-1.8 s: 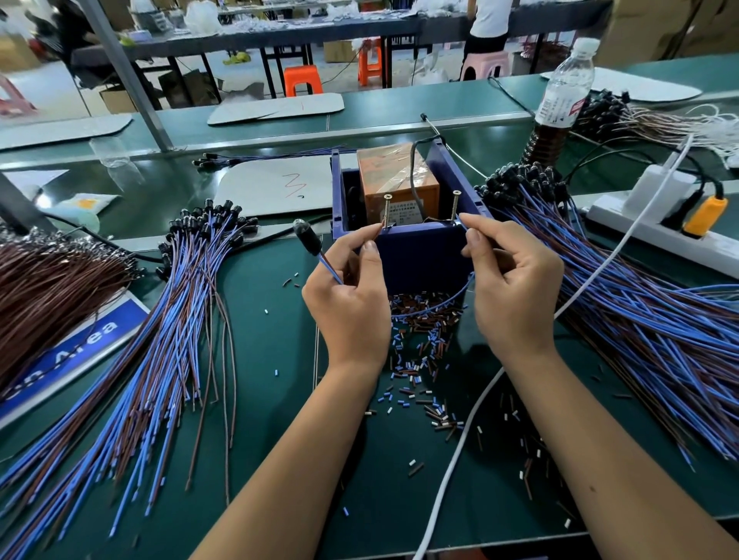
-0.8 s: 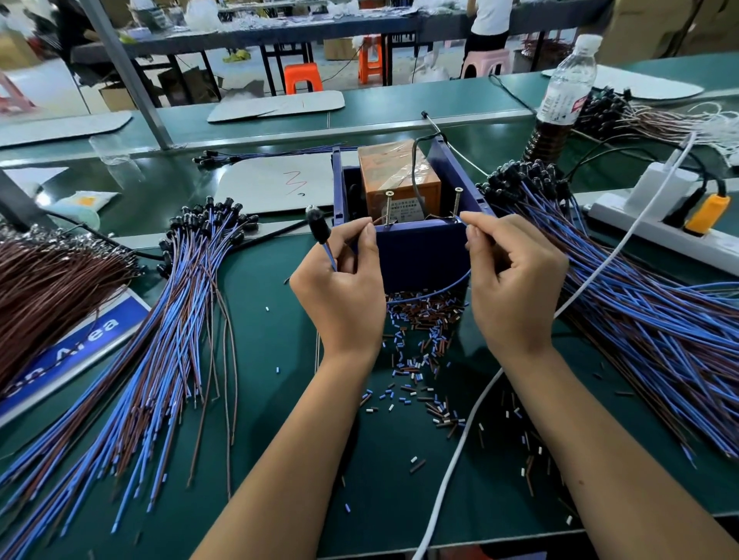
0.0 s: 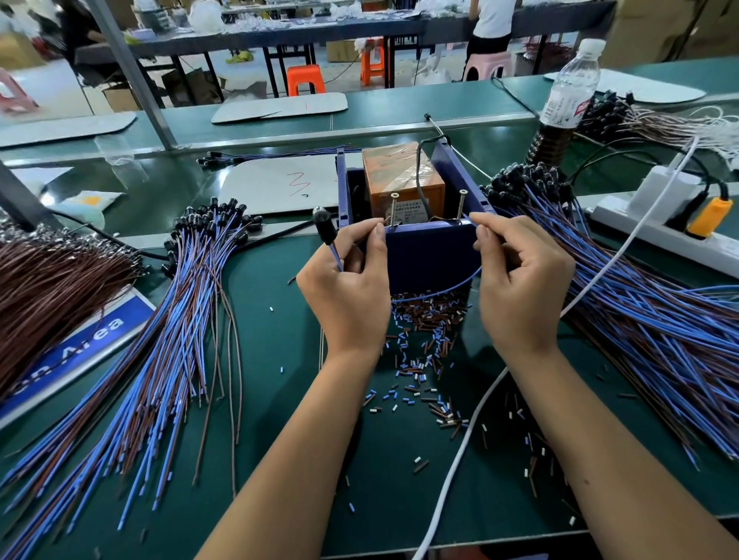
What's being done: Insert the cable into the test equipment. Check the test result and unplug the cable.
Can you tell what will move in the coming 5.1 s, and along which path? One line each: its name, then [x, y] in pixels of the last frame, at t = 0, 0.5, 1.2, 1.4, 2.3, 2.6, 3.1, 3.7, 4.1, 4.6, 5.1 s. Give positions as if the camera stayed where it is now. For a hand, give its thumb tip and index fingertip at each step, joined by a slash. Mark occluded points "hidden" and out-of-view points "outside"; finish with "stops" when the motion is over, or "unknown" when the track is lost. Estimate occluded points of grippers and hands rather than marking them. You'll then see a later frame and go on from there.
blue and brown cable with indicator lamp: [404, 300] [405, 302] [295, 188] [326, 89] [299, 123] [296, 135] hidden hidden hidden hidden hidden
blue and brown cable with indicator lamp: hidden hidden hidden hidden hidden hidden hidden hidden [207, 326] [247, 203] [332, 169]
left hand: [371, 229]/[378, 226] [374, 233]/[381, 230] [217, 96]/[258, 85] [188, 43]/[234, 30] [241, 113]/[266, 125] [257, 117]/[262, 137] [234, 256]/[216, 249] [220, 216]/[220, 221] [290, 222]/[261, 265] [273, 245]/[230, 231] [331, 134]/[361, 119]
right hand: [491, 222]/[478, 215] [491, 221]/[475, 214] [467, 22]/[459, 14] outside [355, 125]/[358, 137] [362, 140]/[359, 135] [271, 121]/[265, 125] [271, 296]/[267, 299] [304, 223]/[282, 239] [262, 173]/[243, 206] [297, 40]/[276, 54]

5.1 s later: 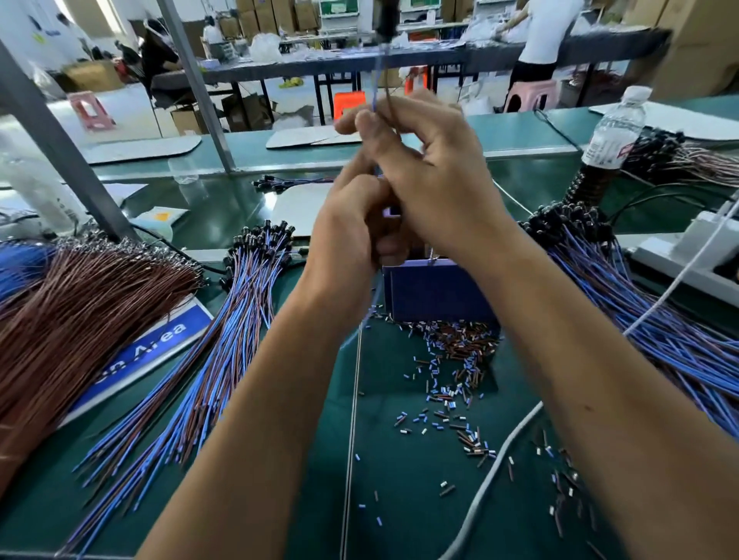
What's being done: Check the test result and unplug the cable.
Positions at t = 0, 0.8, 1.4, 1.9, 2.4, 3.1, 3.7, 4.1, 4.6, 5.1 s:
blue and brown cable with indicator lamp: [385, 214] [401, 226] [406, 302] [422, 310] [429, 314] [426, 312] [420, 321] [444, 345] [447, 352] [492, 359]
left hand: [387, 185]/[413, 172] [289, 153]/[306, 159] [479, 321]/[493, 292] [437, 300]/[434, 311] [440, 307]/[440, 317] [436, 295]/[435, 313] [393, 277]/[399, 288] [404, 273]/[409, 259] [408, 274]/[417, 263] [438, 269]/[454, 262]
right hand: [365, 113]/[346, 119] [468, 268]/[470, 304] [478, 310]/[479, 330] [487, 310]/[484, 325] [484, 305]/[479, 318] [466, 311]/[462, 299] [511, 276]/[500, 283] [524, 259]/[514, 257] [518, 257]/[507, 254] [561, 268]/[548, 261]

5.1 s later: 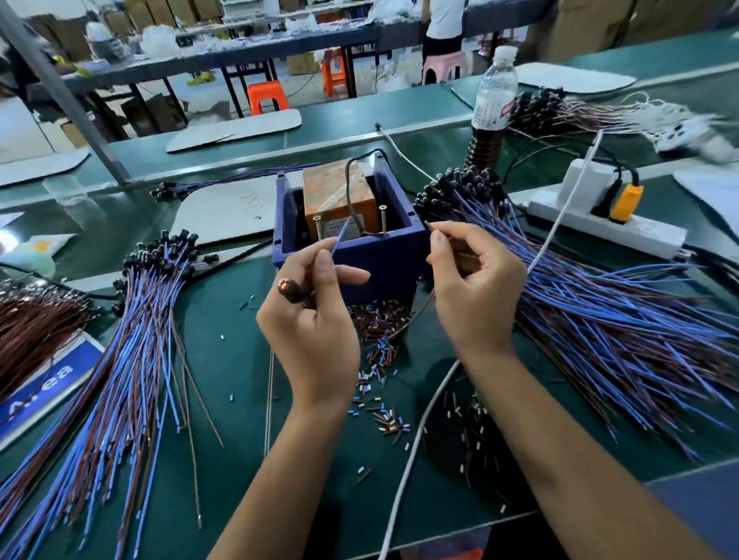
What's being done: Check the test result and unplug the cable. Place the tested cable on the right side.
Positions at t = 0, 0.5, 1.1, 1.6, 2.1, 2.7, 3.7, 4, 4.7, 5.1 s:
blue and brown cable with indicator lamp: [390, 336] [653, 327] [539, 225] hidden hidden hidden hidden hidden hidden hidden
blue and brown cable with indicator lamp: hidden hidden hidden hidden hidden [195, 396] [196, 243] [223, 266] [370, 272] [348, 293]
left hand: [318, 255]/[332, 245] [624, 262]/[635, 246] [500, 172]/[526, 163] [496, 200]/[474, 228] [271, 308]/[280, 318] [157, 298]/[158, 291] [78, 142]/[78, 161] [94, 183]/[110, 200] [366, 274]/[371, 267] [357, 292]/[358, 299]
right hand: [444, 233]/[432, 228] outside [561, 247]/[554, 228] [562, 251]/[568, 242] [280, 303]/[276, 304] [220, 336]/[218, 330] [231, 251]/[213, 284] [311, 296]/[298, 313] [381, 274]/[379, 280] [380, 275]/[374, 285]

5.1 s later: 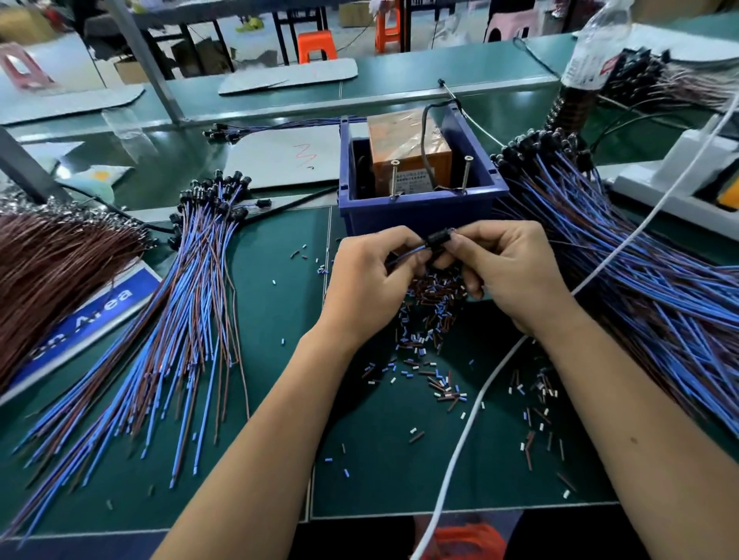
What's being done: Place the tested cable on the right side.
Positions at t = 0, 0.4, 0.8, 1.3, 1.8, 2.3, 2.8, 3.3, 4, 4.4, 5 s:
blue and brown cable with indicator lamp: [410, 252] [408, 253] [399, 231] [395, 263] [400, 288] [402, 293] [465, 285] outside [626, 178] hidden hidden
left hand: [420, 252]/[421, 260] [421, 251]/[426, 261] [413, 236]/[413, 237] [398, 216]/[391, 216] [370, 206]/[377, 210] [378, 206]/[386, 200] [448, 156]/[454, 170] outside [583, 127]/[596, 143] [600, 146]/[575, 194] [273, 192]/[284, 224]
right hand: [448, 237]/[440, 247] [455, 235]/[446, 244] [430, 237]/[424, 226] [471, 205]/[460, 213] [495, 200]/[486, 195] [491, 194]/[479, 187] [575, 190]/[566, 182] outside [664, 196]/[662, 215] [627, 218]/[641, 236] [317, 221]/[326, 223]

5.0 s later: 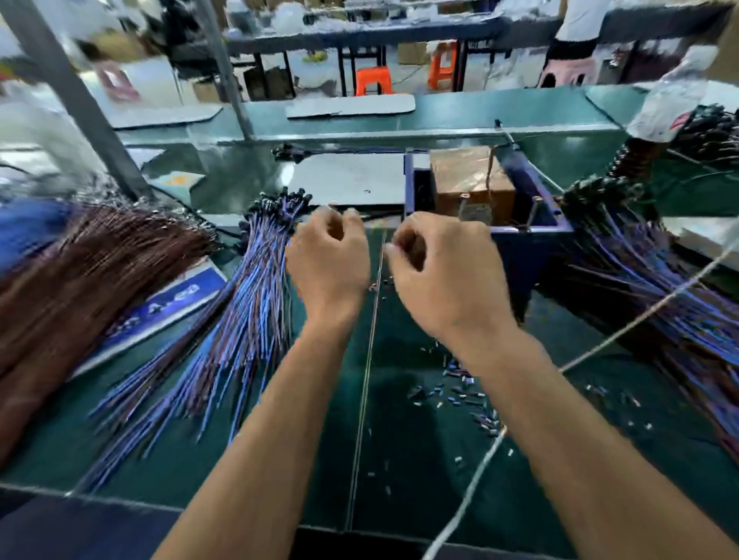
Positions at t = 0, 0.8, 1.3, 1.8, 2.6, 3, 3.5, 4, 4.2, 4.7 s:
blue and brown cable with indicator lamp: hidden [286, 318] [314, 168] [426, 290] [491, 281] [477, 265] [486, 256] [472, 315] [462, 323] [486, 323]
left hand: [345, 210]/[351, 241] [279, 214]/[271, 218] unknown
right hand: [387, 242]/[393, 244] [307, 309]/[321, 298] [339, 213]/[313, 212] [497, 284]/[493, 293] [510, 273]/[506, 285] [543, 251]/[529, 272] [513, 259]/[501, 264] [539, 242]/[533, 252] [554, 235]/[550, 238] [559, 228]/[545, 222]

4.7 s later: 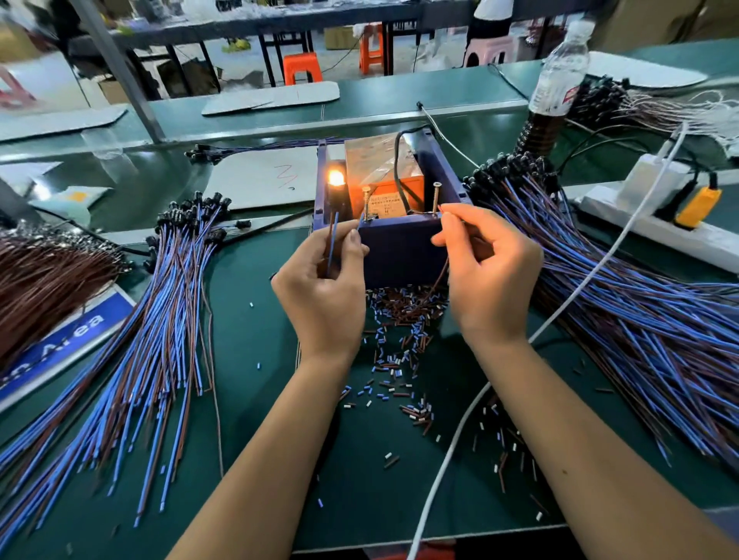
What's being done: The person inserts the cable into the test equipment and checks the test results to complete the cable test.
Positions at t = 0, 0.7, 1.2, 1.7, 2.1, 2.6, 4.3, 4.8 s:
blue and brown cable with indicator lamp: [404, 314] [397, 314] [680, 299] [699, 242] [610, 219] hidden hidden hidden
blue and brown cable with indicator lamp: hidden hidden hidden hidden hidden hidden [208, 351] [226, 220]
left hand: [348, 235]/[355, 227] [334, 227]/[344, 221] [669, 235]/[675, 239] [653, 220]/[672, 204] [536, 162]/[537, 182] [539, 228]/[515, 251] [199, 244]/[182, 245] [125, 87]/[138, 106]
right hand: [458, 211]/[447, 207] [475, 220]/[463, 214] outside [725, 235]/[734, 195] [673, 236]/[677, 249] [647, 235]/[639, 247] [242, 301]/[249, 296] [249, 248]/[236, 279]

